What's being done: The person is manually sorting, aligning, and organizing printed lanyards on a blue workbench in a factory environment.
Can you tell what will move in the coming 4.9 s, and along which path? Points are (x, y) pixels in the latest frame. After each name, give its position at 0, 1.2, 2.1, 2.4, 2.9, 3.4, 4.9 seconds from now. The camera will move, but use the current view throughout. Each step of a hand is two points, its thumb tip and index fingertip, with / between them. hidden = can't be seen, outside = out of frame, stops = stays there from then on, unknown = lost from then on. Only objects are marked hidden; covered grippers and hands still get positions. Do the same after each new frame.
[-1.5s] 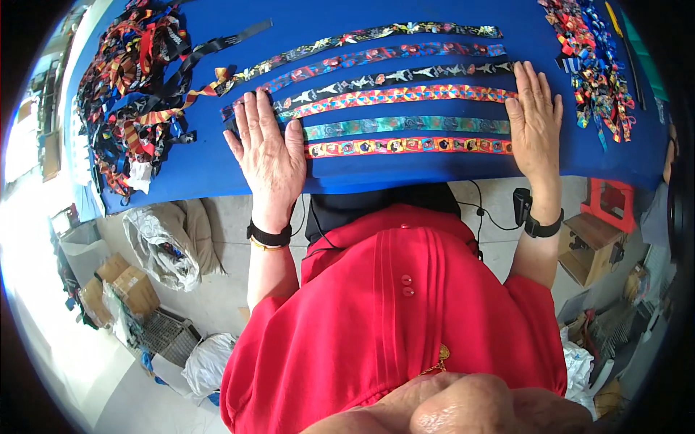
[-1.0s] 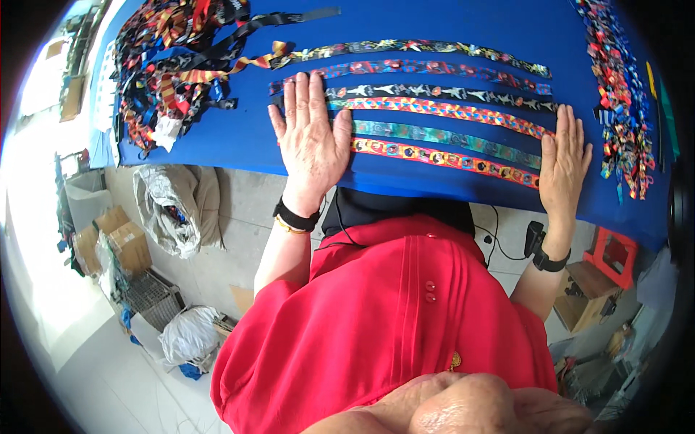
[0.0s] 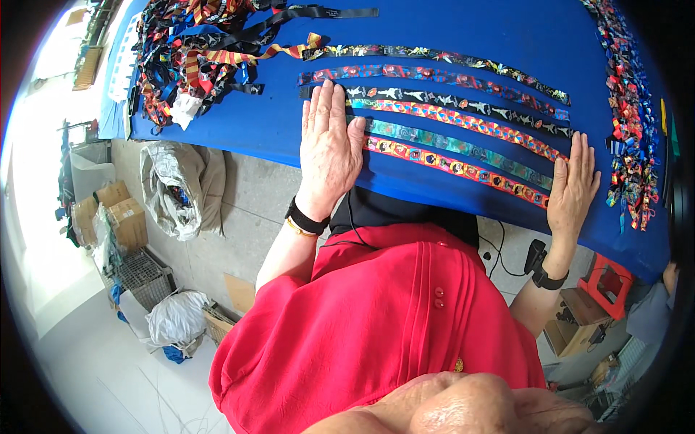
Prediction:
left hand: (360, 120)/(338, 89) (332, 116)/(323, 94) (311, 103)/(304, 103) (310, 102)/(302, 100) (311, 101)/(305, 101) (310, 99)/(298, 96) (311, 101)/(306, 92)

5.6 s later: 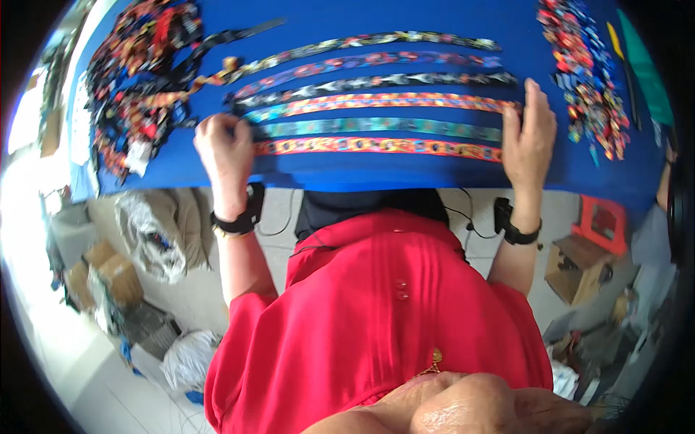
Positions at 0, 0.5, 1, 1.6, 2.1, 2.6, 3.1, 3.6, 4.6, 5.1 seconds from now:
red and blue geometric-patterned lanyard with teal end: (380, 100) (396, 100) (386, 98) stops
left hand: (237, 122)/(235, 125) (292, 122)/(263, 96) (300, 124)/(275, 91) unknown
right hand: (512, 106)/(529, 81) (512, 110)/(524, 81) (512, 112)/(527, 84) (514, 108)/(544, 86) (478, 123)/(502, 91) (495, 113)/(522, 84) (500, 114)/(522, 84) unknown

